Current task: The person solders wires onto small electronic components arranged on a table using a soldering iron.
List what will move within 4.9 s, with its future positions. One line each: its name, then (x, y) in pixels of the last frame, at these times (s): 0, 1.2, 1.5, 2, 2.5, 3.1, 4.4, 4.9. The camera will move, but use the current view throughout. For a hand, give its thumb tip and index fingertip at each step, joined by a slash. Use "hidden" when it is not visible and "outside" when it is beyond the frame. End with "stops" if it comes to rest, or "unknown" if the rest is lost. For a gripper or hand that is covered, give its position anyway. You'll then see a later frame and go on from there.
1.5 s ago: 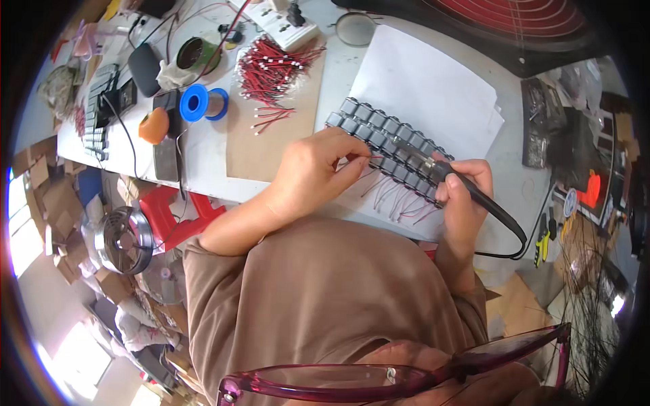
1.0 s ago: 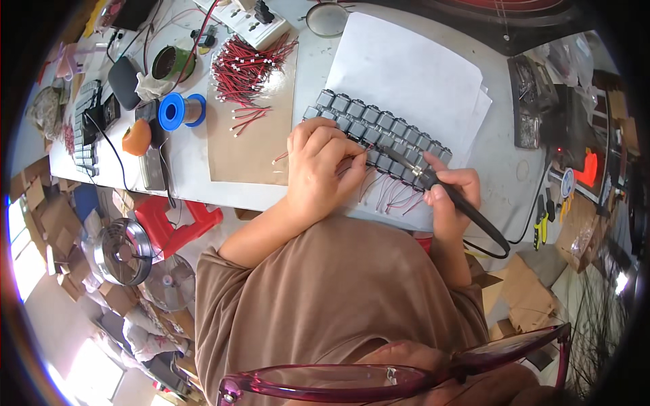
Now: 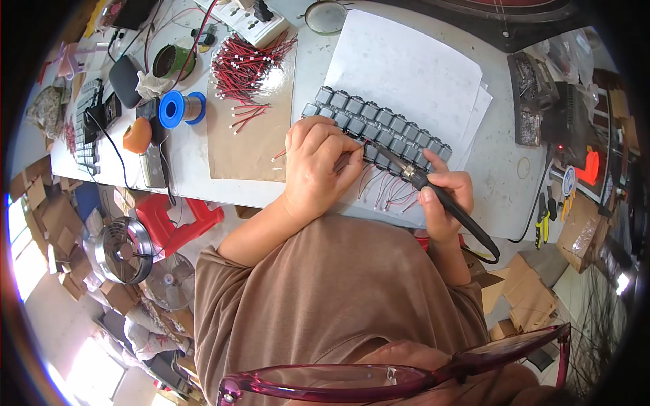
black soldering iron: (432, 189) (444, 164) (437, 163) (435, 162) (437, 159) (448, 155) (451, 190) (444, 192)
red and black wire with white connector: hidden hidden hidden hidden hidden (256, 107) (366, 157) (366, 157)
left hand: (356, 151)/(355, 147) (352, 152)/(353, 147) (351, 152)/(352, 147) (352, 152)/(352, 148) (347, 151)/(347, 144) (252, 121)/(254, 112) (372, 156)/(372, 152) (373, 155)/(372, 152)
right hand: (425, 188)/(436, 179) (439, 156)/(445, 150) (432, 155)/(435, 149) (431, 156)/(435, 149) (435, 155)/(439, 147) (449, 153)/(448, 142) (449, 183)/(455, 179) (444, 188)/(451, 182)

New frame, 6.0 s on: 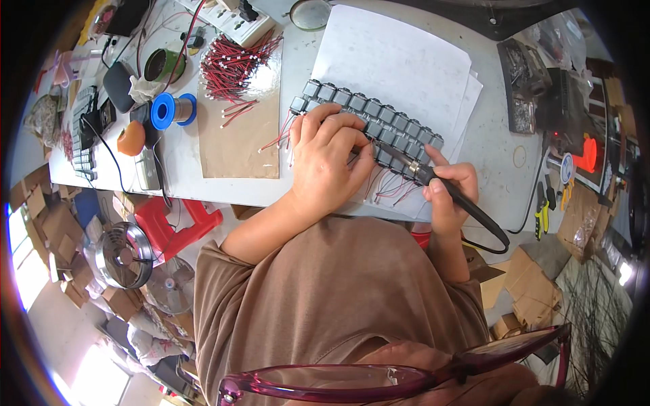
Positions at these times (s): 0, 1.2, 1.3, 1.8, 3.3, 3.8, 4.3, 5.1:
black soldering iron: (437, 184) (443, 166) (442, 163) (437, 161) (451, 157) (453, 159) (458, 178) (446, 179)
red and black wire with white connector: hidden hidden hidden hidden (244, 104) (253, 110) (360, 158) (360, 150)
left hand: (364, 148)/(362, 144) (359, 146)/(358, 141) (357, 144)/(356, 139) (356, 142)/(356, 138) (238, 123)/(236, 119) (248, 115)/(245, 110) (366, 155)/(368, 150) (362, 152)/(364, 147)
right hand: (437, 179)/(443, 173) (442, 161)/(446, 153) (440, 159)/(442, 150) (435, 156)/(437, 148) (451, 153)/(454, 147) (454, 154)/(454, 147) (456, 173)/(459, 163) (445, 176)/(449, 169)

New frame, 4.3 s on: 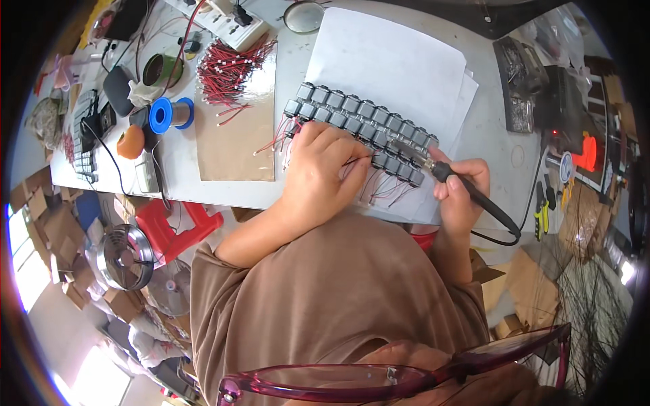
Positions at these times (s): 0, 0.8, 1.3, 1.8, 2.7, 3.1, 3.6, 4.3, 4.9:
black soldering iron: (454, 179) (442, 180) (450, 181) (452, 186) (446, 188) (443, 189) (443, 189) (455, 184) (456, 180)
red and black wire with white connector: (355, 160) (355, 153) (358, 154) (367, 155) (380, 162) (380, 162) hidden hidden hidden
left hand: (361, 158)/(362, 153) (358, 154)/(359, 149) (359, 154)/(360, 149) (363, 157)/(364, 150) (371, 156)/(379, 152) (372, 155)/(378, 151) unknown
right hand: (453, 174)/(455, 164) (441, 177)/(444, 170) (447, 178)/(454, 171) (450, 182)/(457, 176) (444, 184)/(452, 179) (441, 187)/(447, 182) (444, 187)/(448, 181) (460, 183)/(459, 175) (461, 178)/(461, 170)

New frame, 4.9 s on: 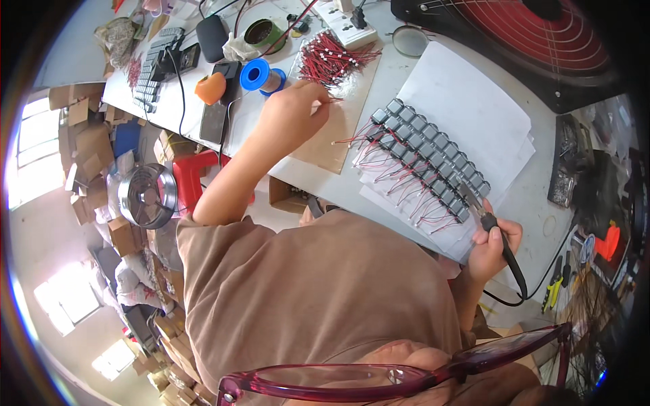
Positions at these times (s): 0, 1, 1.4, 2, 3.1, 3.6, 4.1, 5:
black soldering iron: (494, 228) (492, 235) (485, 234) (485, 234) (489, 242) (487, 241) (491, 241) (495, 238)
red and black wire with white connector: (329, 100) (438, 188) (429, 183) (427, 181) (435, 192) (438, 192) hidden hidden
red and black wire with white connector: (328, 99) (328, 99) (328, 99) (328, 99) (328, 99) (328, 99) (328, 99) (338, 89)
left hand: (325, 107)/(323, 102) (429, 186)/(435, 182) (431, 181)/(435, 179) (430, 182)/(433, 177) (437, 191)/(443, 187) (439, 191)/(442, 189) unknown
right hand: (498, 228)/(500, 221) (492, 231)/(498, 227) (485, 231)/(493, 227) (486, 232)/(492, 228) (489, 238)/(497, 235) (486, 237)/(493, 235) (492, 238)/(497, 235) (501, 236)/(502, 231)

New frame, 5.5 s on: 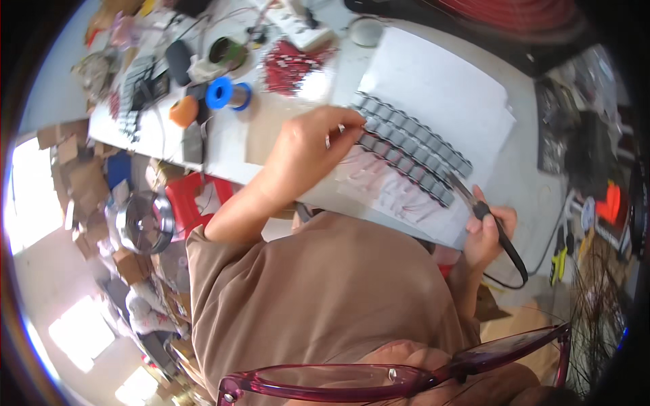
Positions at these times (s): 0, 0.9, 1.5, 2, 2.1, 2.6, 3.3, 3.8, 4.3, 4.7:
black soldering iron: (487, 217) (478, 223) (479, 223) (484, 225) (484, 227) (481, 229) (483, 229) (483, 228) (485, 228) (486, 232)
red and black wire with white connector: (351, 126) (417, 176) (418, 177) (428, 176) (430, 177) (428, 183) (429, 183) (420, 182) (421, 172) hidden
left hand: (354, 134)/(356, 123) (417, 174)/(421, 171) (418, 174)/(422, 171) (420, 174)/(425, 171) (422, 173)/(426, 170) (427, 180)/(432, 175) (428, 180)/(430, 177) (416, 186)/(422, 172) (407, 175)/(415, 172) (428, 185)/(432, 182)
right hand: (494, 219)/(493, 210) (479, 221)/(485, 216) (479, 217)/(486, 215) (482, 224)/(491, 218) (484, 224)/(490, 219) (482, 225)/(488, 224) (482, 224)/(490, 222) (487, 227)/(490, 220) (488, 227)/(491, 220) (487, 229)/(494, 225)

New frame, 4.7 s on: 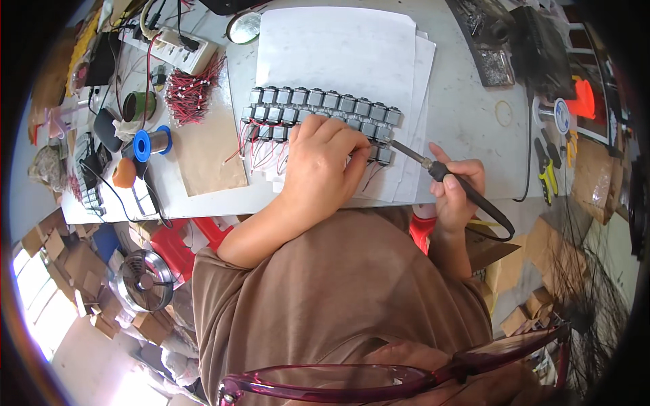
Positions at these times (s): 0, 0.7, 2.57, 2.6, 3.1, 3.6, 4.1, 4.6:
black soldering iron: (449, 178) (443, 178) (449, 183) (449, 183) (455, 182) (476, 169) (431, 129) (342, 96)
red and black wire with white connector: hidden hidden hidden hidden hidden hidden (195, 120) (239, 113)
left hand: (362, 151)/(363, 147) (365, 147)/(365, 145) (374, 149)/(376, 147) (374, 149)/(377, 147) unknown
right hand: (449, 173)/(454, 168) (442, 173)/(449, 168) (448, 178)/(455, 173) (448, 178)/(455, 173) (457, 176)/(462, 172) (485, 168)/(481, 163) (440, 124)/(440, 121) (342, 88)/(342, 79)

